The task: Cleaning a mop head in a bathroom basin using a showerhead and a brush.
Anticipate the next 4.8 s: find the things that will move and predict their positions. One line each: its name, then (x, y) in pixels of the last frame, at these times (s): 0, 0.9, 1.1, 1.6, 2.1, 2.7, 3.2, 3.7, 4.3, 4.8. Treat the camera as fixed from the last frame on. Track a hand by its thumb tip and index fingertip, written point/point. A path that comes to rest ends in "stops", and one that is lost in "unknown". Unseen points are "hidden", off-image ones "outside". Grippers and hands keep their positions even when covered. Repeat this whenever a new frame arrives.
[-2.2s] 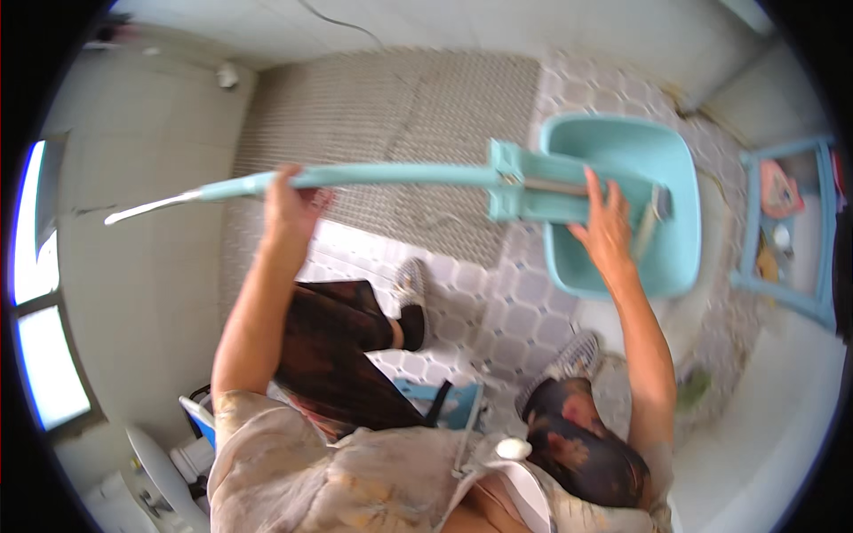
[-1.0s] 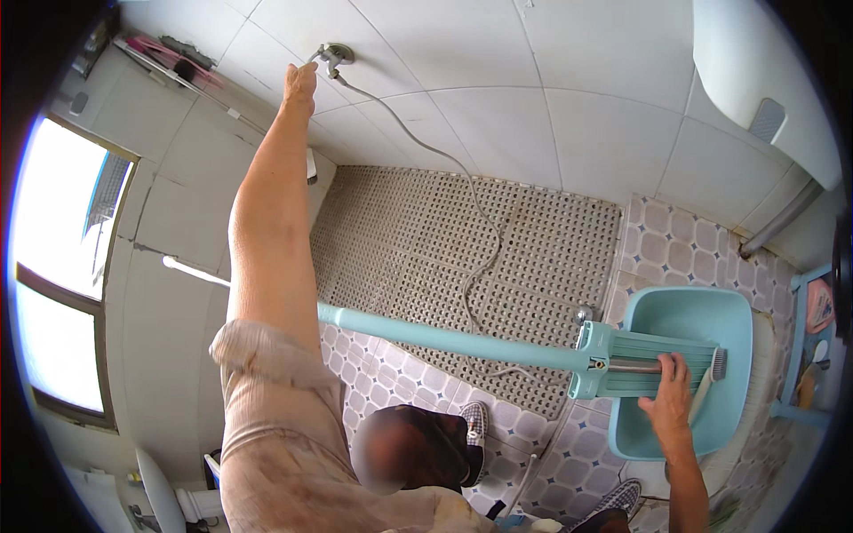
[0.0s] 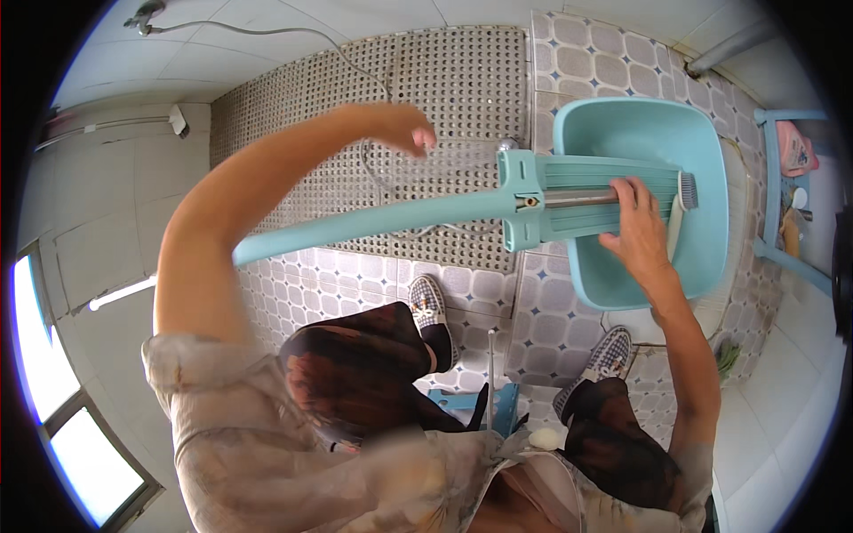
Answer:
teal flat mop: (520, 201) (508, 163) (498, 148) (491, 152) (480, 142) (487, 114) (521, 173) (532, 176) (478, 163) (471, 156)
chrome showerhead with hose: (507, 145) hidden hidden hidden (515, 214) (683, 215) (695, 142) (656, 141) (691, 158) (665, 139)
left hand: (417, 144)/(428, 133) (504, 164)/(499, 162) (495, 281)/(502, 272) (510, 181)/(492, 169) (481, 228)/(456, 222) (592, 202)/(555, 196) (676, 136)/(644, 128) (645, 126)/(613, 121) (663, 133)/(626, 126) (575, 117)/(577, 106)
right hand: (610, 235)/(615, 183) (604, 215)/(612, 171) (599, 205)/(607, 163) (590, 209)/(602, 164) (576, 204)/(595, 160) (570, 201)/(595, 159) (569, 199)/(590, 155) stops

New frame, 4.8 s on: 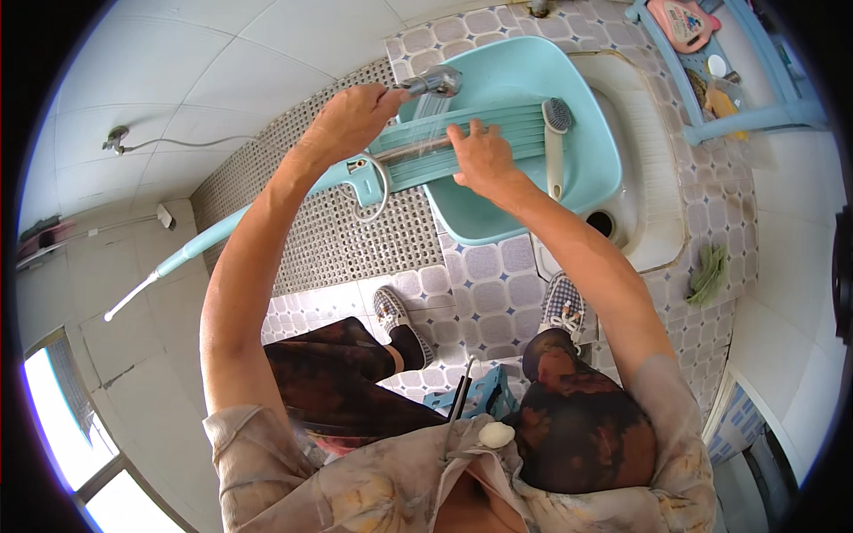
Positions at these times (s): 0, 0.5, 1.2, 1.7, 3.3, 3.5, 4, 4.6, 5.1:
teal flat mop: (360, 173) (369, 188) (359, 172) (360, 172) (379, 154) (378, 151) (392, 147) (396, 150) (356, 162)
chrome showerhead with hose: (432, 83) (508, 90) (460, 83) (470, 66) (523, 87) (520, 80) (535, 84) (537, 91) (514, 90)
left hand: (388, 109)/(395, 100) (477, 98)/(451, 110) (432, 98)/(402, 112) (439, 84)/(415, 103) (515, 103)/(490, 110) (512, 102)/(496, 106) (522, 105)/(516, 101) (526, 113)/(520, 109) (509, 104)/(485, 113)
right hand: (459, 176)/(457, 132) (459, 176)/(461, 132) (458, 176)/(459, 133) (460, 176)/(458, 131) (472, 172)/(470, 135) (469, 173)/(466, 134) (481, 169)/(484, 142) (482, 173)/(484, 141) (456, 175)/(457, 149)

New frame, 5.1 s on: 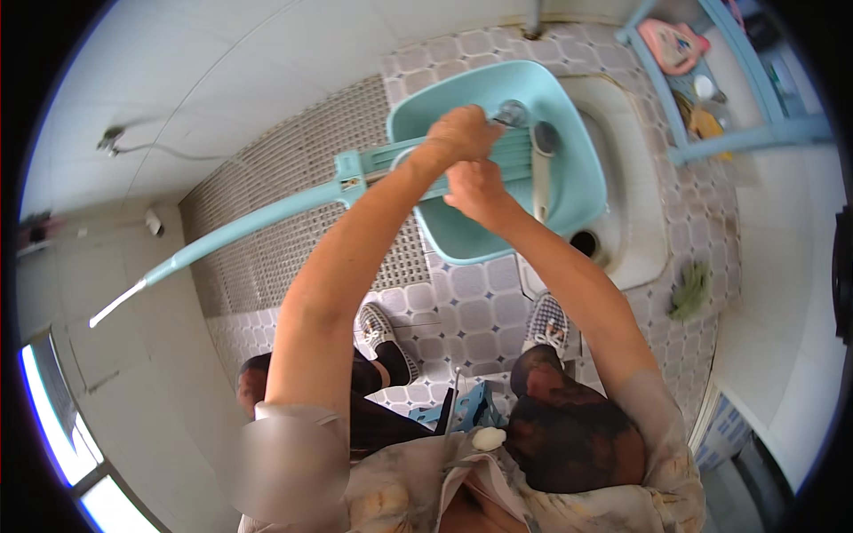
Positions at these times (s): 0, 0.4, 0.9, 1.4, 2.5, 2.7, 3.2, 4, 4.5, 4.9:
chrome showerhead with hose: (508, 116) (501, 105) (495, 116) (496, 115) (517, 97) (521, 109) (511, 115) (510, 115) (509, 117) (493, 117)
left hand: (502, 129)/(478, 137) (495, 118)/(474, 131) (487, 122)/(467, 128) (490, 130)/(474, 136) (496, 93)/(490, 120) (503, 102)/(496, 128) (502, 113)/(486, 123) (510, 124)/(496, 114) (502, 122)/(490, 120) (485, 112)/(465, 118)
right hand: (448, 196)/(450, 172) (453, 197)/(452, 154) stops

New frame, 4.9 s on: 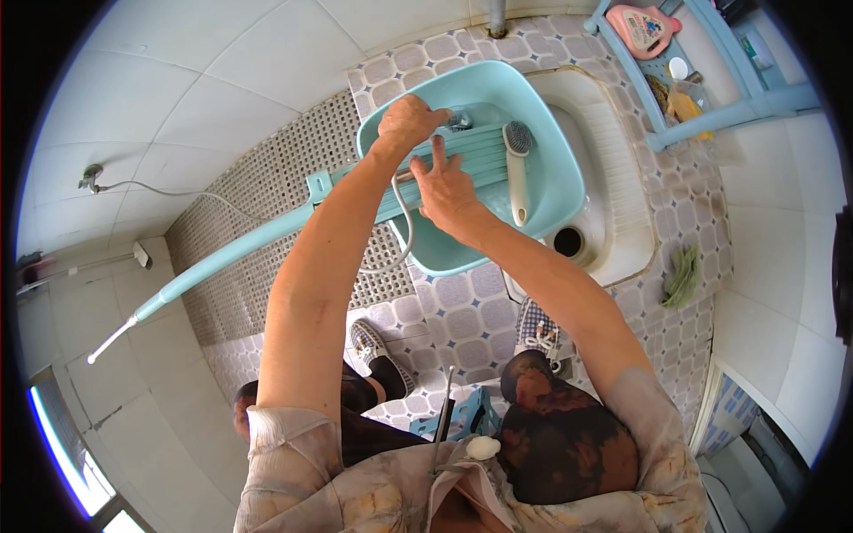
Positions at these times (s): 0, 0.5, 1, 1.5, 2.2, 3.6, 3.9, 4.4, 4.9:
teal flat mop: (319, 192) (338, 193) (345, 192) (336, 198) (319, 199) (316, 209) (310, 208) (325, 209) (326, 206)
chrome showerhead with hose: (456, 120) (449, 124) (453, 124) (446, 126) (441, 123) (437, 124) (434, 120) (435, 124) (444, 124)
left hand: (447, 117)/(428, 124) (440, 118)/(428, 129) (445, 130)/(433, 134) (433, 141)/(426, 142) (417, 128)/(406, 137) (194, 200)/(202, 201) (181, 211)/(190, 226) (192, 215)/(201, 215) (197, 211)/(204, 208)
right hand: (426, 210)/(419, 161) (437, 208)/(417, 153) (442, 204)/(421, 144) (436, 207)/(414, 149) (427, 209)/(416, 156) (425, 192)/(415, 156) (421, 195)/(410, 161) (425, 207)/(422, 162) (429, 209)/(424, 160)

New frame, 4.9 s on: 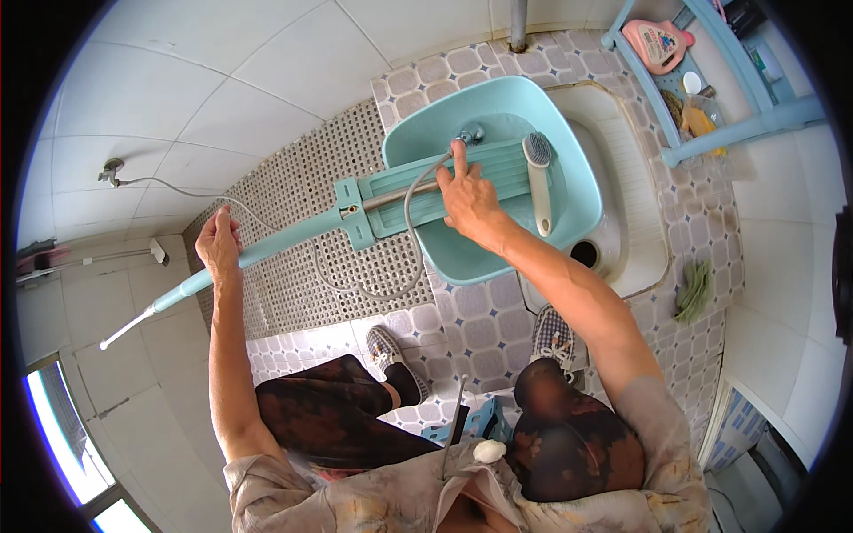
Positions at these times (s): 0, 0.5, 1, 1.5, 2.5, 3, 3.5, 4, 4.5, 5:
teal flat mop: (352, 212) (352, 212) (357, 212) (364, 207) (406, 210) (413, 216) (364, 214) (347, 210) (340, 193) (349, 209)
chrome showerhead with hose: (469, 136) (468, 135) (468, 135) (467, 133) (470, 135) (481, 141) (471, 135) (461, 136) (456, 140) (452, 79)
left hand: (222, 209)/(230, 207) (223, 208)/(230, 207) (227, 206)/(233, 205) (216, 206)/(221, 202) (132, 174)/(111, 162) (138, 190)/(114, 181) (322, 199)/(321, 174) (416, 200)/(409, 189) (422, 159)/(403, 158) (374, 86)/(348, 96)
right hand: (453, 218)/(449, 171) (455, 216)/(449, 170) (458, 213)/(452, 171) (459, 215)/(449, 165) (479, 221)/(468, 169) (487, 225)/(476, 173) (464, 218)/(457, 169) (452, 213)/(447, 170) (447, 216)/(444, 170) (450, 216)/(452, 170)

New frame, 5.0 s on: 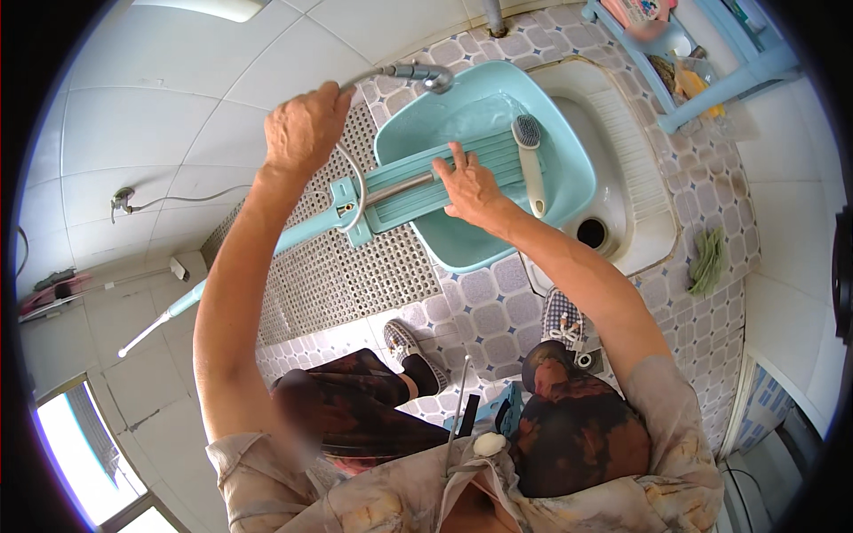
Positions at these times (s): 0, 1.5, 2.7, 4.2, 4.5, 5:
teal flat mop: (349, 211) (357, 208) (363, 215) (348, 214) (343, 224) (315, 250)
chrome showerhead with hose: (424, 75) (366, 277) (354, 90) (458, 51) stops
white scrub brush: (530, 160) (530, 160) (530, 160) (530, 160) (525, 132) (502, 133)
left hand: (349, 93)/(328, 106) (323, 319)/(307, 323) (333, 123)/(340, 136) (331, 241)/(318, 208) (323, 254)/(311, 228) (297, 281)/(284, 254)
right hand: (448, 208)/(444, 162) (457, 205)/(445, 159) (462, 212)/(450, 163) (453, 210)/(441, 162) (533, 169)/(537, 121) (522, 163)/(520, 156)

